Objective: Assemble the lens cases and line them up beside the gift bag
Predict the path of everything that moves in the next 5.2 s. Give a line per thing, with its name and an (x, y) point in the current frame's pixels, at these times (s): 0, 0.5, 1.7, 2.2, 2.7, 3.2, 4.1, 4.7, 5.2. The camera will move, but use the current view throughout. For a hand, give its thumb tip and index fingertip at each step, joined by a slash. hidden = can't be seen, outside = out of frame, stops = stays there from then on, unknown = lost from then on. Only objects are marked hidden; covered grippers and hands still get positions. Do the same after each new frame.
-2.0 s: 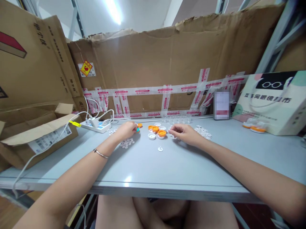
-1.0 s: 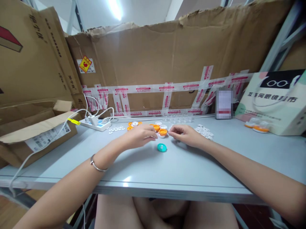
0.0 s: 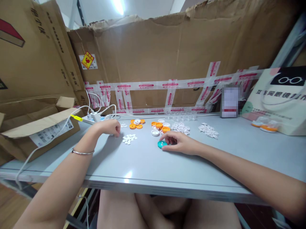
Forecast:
small white gear disc: hidden hidden hidden hidden hidden hidden hidden (137, 134) (160, 139)
left hand: (117, 136)/(117, 136) (116, 133)/(117, 136) (161, 141)/(160, 142) (158, 146)/(160, 143) (158, 143)/(162, 143) (157, 143)/(162, 145) (128, 128)/(130, 128) (136, 133)/(138, 134) (157, 139)/(160, 140)

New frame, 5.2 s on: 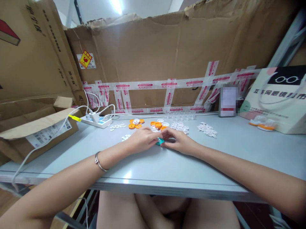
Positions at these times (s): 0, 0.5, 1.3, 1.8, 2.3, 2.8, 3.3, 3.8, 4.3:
small white gear disc: hidden hidden hidden (140, 132) (157, 138) (157, 141) stops
left hand: (157, 139)/(159, 140) (143, 129)/(145, 129) (129, 137)/(130, 136) (139, 135)/(140, 135) (160, 141)/(159, 134) (160, 146)/(160, 139) (160, 145)/(160, 139) (161, 145)/(159, 138) (158, 144)/(158, 139)
right hand: (162, 145)/(160, 139) (161, 145)/(160, 138) (162, 145)/(161, 136) (162, 137)/(161, 134) (164, 137)/(161, 137) (164, 140)/(161, 143) (165, 142)/(161, 144) (164, 143)/(160, 138) (161, 144)/(158, 139)

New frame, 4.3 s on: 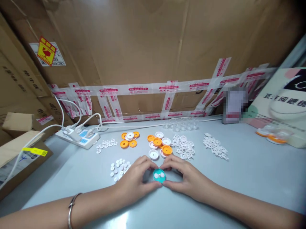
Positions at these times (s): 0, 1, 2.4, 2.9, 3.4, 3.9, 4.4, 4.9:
teal round cap: (160, 176) (170, 168) (177, 170) (176, 172) (175, 175) stops
white round lens case housing: (153, 155) (154, 155) (167, 165) (169, 168) (169, 172) (167, 169) (168, 170) (170, 173)
small white center gear: (159, 176) (169, 167) hidden hidden hidden hidden hidden hidden
small white gear disc: (163, 175) (171, 165) hidden hidden hidden hidden hidden hidden
small white gear disc: (156, 176) (166, 167) hidden hidden hidden hidden hidden hidden
left hand: (161, 184)/(160, 173) (159, 159)/(155, 152) (170, 176)/(173, 163) (170, 177)/(173, 167) (168, 180)/(174, 172) (169, 178)/(173, 168) (169, 181)/(177, 169) (167, 182)/(179, 171)
right hand: (165, 183)/(160, 174) (171, 175)/(165, 160) (174, 179)/(167, 164) (173, 180)/(168, 168) (172, 182)/(166, 168) (173, 182)/(165, 165) (173, 183)/(165, 165) (173, 185)/(165, 168)

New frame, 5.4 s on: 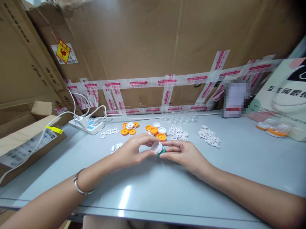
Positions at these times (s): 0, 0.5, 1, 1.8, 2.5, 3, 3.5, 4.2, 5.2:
teal round cap: (163, 150) (162, 146) (162, 148) (163, 150) (163, 153) (159, 151) (156, 163) (155, 161) (154, 162)
white round lens case housing: (157, 148) (155, 141) (157, 146) (158, 149) (160, 152) (158, 147) (155, 158) stops
white perforated lens basket: hidden hidden hidden hidden hidden hidden hidden (201, 137) (154, 138)
left hand: (157, 154)/(161, 144) (154, 147)/(157, 136) (155, 152)/(160, 142) (156, 154)/(162, 146) (156, 156)/(164, 151) (153, 146)/(161, 144) (156, 168)/(160, 156) (156, 169)/(159, 155) (155, 139)/(154, 137)
right hand: (160, 156)/(158, 144) (162, 154)/(163, 143) (161, 156)/(163, 147) (159, 158)/(160, 149) (160, 160)/(159, 151) (161, 153)/(159, 146) (166, 160)/(164, 147) (199, 140)/(200, 138) (159, 149)/(162, 147)

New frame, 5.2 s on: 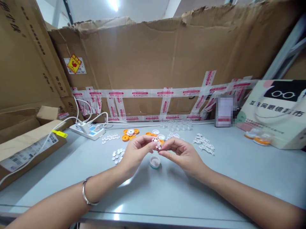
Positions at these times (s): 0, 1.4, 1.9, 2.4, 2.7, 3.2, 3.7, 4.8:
white perforated lens basket: (156, 142) (153, 141) (153, 141) (155, 142) (155, 143) (155, 144) (156, 145) (163, 157)
white lens basket cover: hidden hidden hidden hidden hidden (181, 140) (171, 143) (167, 156)
left hand: (157, 143)/(156, 142) (155, 142)/(155, 140) (155, 142)/(155, 140) (157, 144)/(156, 142) (157, 145)/(156, 143) (158, 146)/(157, 143) (158, 148)/(158, 147) (165, 159)/(163, 163)
right hand: (161, 152)/(163, 151) (177, 136)/(179, 137) (179, 141)/(179, 141) (182, 143)/(182, 143) (182, 142)/(182, 142) (182, 144)/(180, 139) (173, 145)/(168, 141) (170, 162)/(164, 156)

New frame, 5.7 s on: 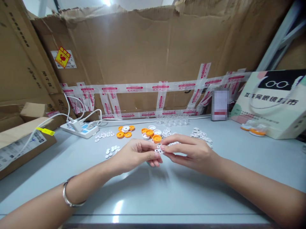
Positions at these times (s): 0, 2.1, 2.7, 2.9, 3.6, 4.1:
white perforated lens basket: (158, 149) (166, 141) hidden hidden hidden hidden
white lens basket cover: (161, 148) (168, 141) hidden hidden hidden hidden
left hand: (162, 156)/(162, 161) outside (157, 136)/(158, 138) (150, 132)/(150, 133) (153, 143)/(154, 144) (155, 147)/(156, 147)
right hand: (168, 154)/(162, 155) (166, 139)/(166, 138) (169, 136)/(173, 136) (173, 147)/(178, 144) (172, 146)/(171, 146) (171, 133)/(170, 133)

